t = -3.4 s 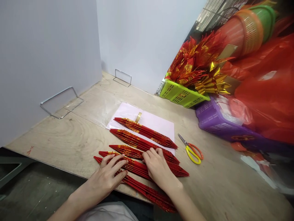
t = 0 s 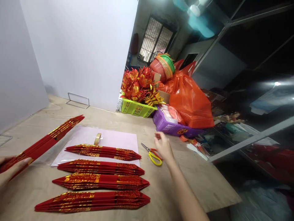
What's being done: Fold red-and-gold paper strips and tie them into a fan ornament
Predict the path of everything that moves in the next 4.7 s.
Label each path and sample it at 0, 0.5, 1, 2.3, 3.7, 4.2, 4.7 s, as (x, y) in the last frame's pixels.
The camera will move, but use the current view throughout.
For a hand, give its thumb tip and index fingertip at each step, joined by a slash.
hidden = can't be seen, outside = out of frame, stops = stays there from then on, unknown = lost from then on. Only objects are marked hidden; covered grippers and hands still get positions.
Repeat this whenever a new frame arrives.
length of red string: hidden hidden hidden (149, 127) (137, 130) (156, 130) (172, 133)
tangled bunch of red string: hidden hidden (169, 128) (174, 144) hidden hidden hidden
right hand: (154, 136)/(152, 134) (156, 102)/(156, 104) (176, 124)/(174, 125) (171, 135)/(172, 137) (136, 128)/(136, 131) (185, 131)/(185, 131) (217, 134)/(220, 137)

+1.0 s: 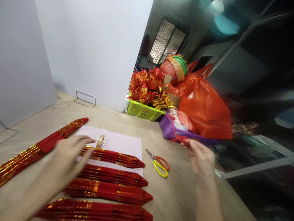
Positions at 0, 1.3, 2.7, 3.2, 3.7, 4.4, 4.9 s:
length of red string: hidden (156, 134) (142, 137) (163, 138) (181, 144) (143, 123) (134, 114)
tangled bunch of red string: (180, 139) (184, 158) hidden hidden hidden (160, 148) (159, 146)
right hand: (189, 136)/(187, 136) (181, 146)/(182, 149) (141, 134)/(141, 137) (197, 143)/(199, 144) (240, 152)/(245, 156) (142, 132)/(142, 132) (160, 143)/(161, 141)

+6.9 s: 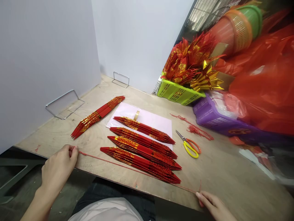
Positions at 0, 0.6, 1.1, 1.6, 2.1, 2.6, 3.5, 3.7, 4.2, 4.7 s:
pleated red-and-gold paper strip: (140, 163) (140, 163) (138, 162) (136, 165) (135, 167) (134, 167) (134, 167) (133, 166) stops
pleated red-and-gold paper strip: (144, 152) (144, 152) (144, 152) (143, 149) (142, 151) (141, 154) (138, 156) (138, 156) (137, 155) (137, 154)
length of red string: (136, 171) (136, 170) (184, 183) stops
left hand: (77, 147)/(74, 154) (86, 143)/(78, 145) (120, 158)/(119, 148) (118, 158)/(121, 154) (117, 161)/(121, 155) (116, 161)/(120, 156) (117, 160)/(121, 157) (117, 160)/(121, 151) (118, 161)/(118, 139) (119, 159)/(120, 139)
right hand: (194, 191)/(203, 205) (201, 183)/(203, 182) (146, 162)/(143, 156) (144, 151)/(142, 148) (145, 152)/(141, 156) (143, 157)/(139, 158) (140, 160)/(133, 147) (139, 159)/(133, 146) (139, 157)/(133, 148) (140, 155)/(134, 149)

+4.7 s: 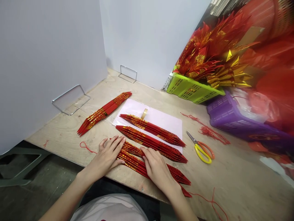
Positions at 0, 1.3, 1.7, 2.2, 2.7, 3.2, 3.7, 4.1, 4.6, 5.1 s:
left hand: (125, 159)/(126, 139) (124, 157)/(125, 152) (125, 159)/(129, 153) (125, 159)/(130, 156) (126, 158)/(129, 156) (125, 161)/(129, 160) (123, 160)/(132, 157) (123, 159)/(131, 155) (125, 160)/(129, 156) (125, 159)/(127, 158)
right hand: (147, 157)/(140, 150) (143, 163)/(139, 158) (141, 165)/(137, 159) (140, 165)/(136, 158) (141, 165)/(135, 161) (143, 160)/(138, 160) (148, 160)/(141, 163) (148, 160)/(138, 158) (146, 159)/(137, 151) (145, 160)/(136, 151)

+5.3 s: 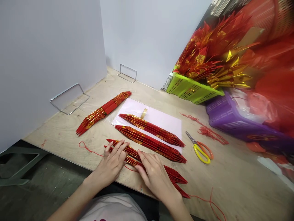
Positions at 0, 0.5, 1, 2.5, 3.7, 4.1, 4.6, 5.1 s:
pleated red-and-gold paper strip: (150, 142) (150, 142) (149, 141) (144, 152) stops
pleated red-and-gold paper strip: (151, 128) (151, 128) (151, 128) (151, 128) (147, 139) (145, 142) (144, 145) (144, 147)
left hand: (124, 157)/(127, 157) (128, 158)/(133, 146) (132, 158)/(135, 150) (132, 159)/(134, 151) stops
right hand: (139, 163)/(136, 151) (139, 164)/(135, 152) (146, 143)/(146, 133) (141, 154)/(135, 148) (147, 141)/(141, 133) (147, 145)/(139, 140) (147, 147)/(138, 141) (148, 151)/(137, 145)

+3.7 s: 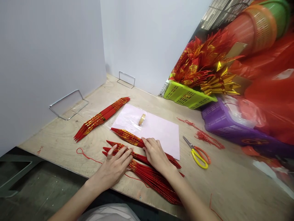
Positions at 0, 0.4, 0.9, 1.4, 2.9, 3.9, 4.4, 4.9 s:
pleated red-and-gold paper strip: (102, 116) (102, 116) (102, 116) (102, 116) (85, 114) (144, 145) stops
pleated red-and-gold paper strip: (145, 145) (143, 148) (142, 151) (143, 153) (140, 151) (143, 153) stops
right hand: (146, 147)/(139, 138) (145, 151)/(138, 146) (145, 152)/(137, 147) (146, 157)/(135, 151) (99, 109)/(97, 111) (143, 147)/(144, 146) (137, 154)/(139, 140) (136, 155)/(138, 140)

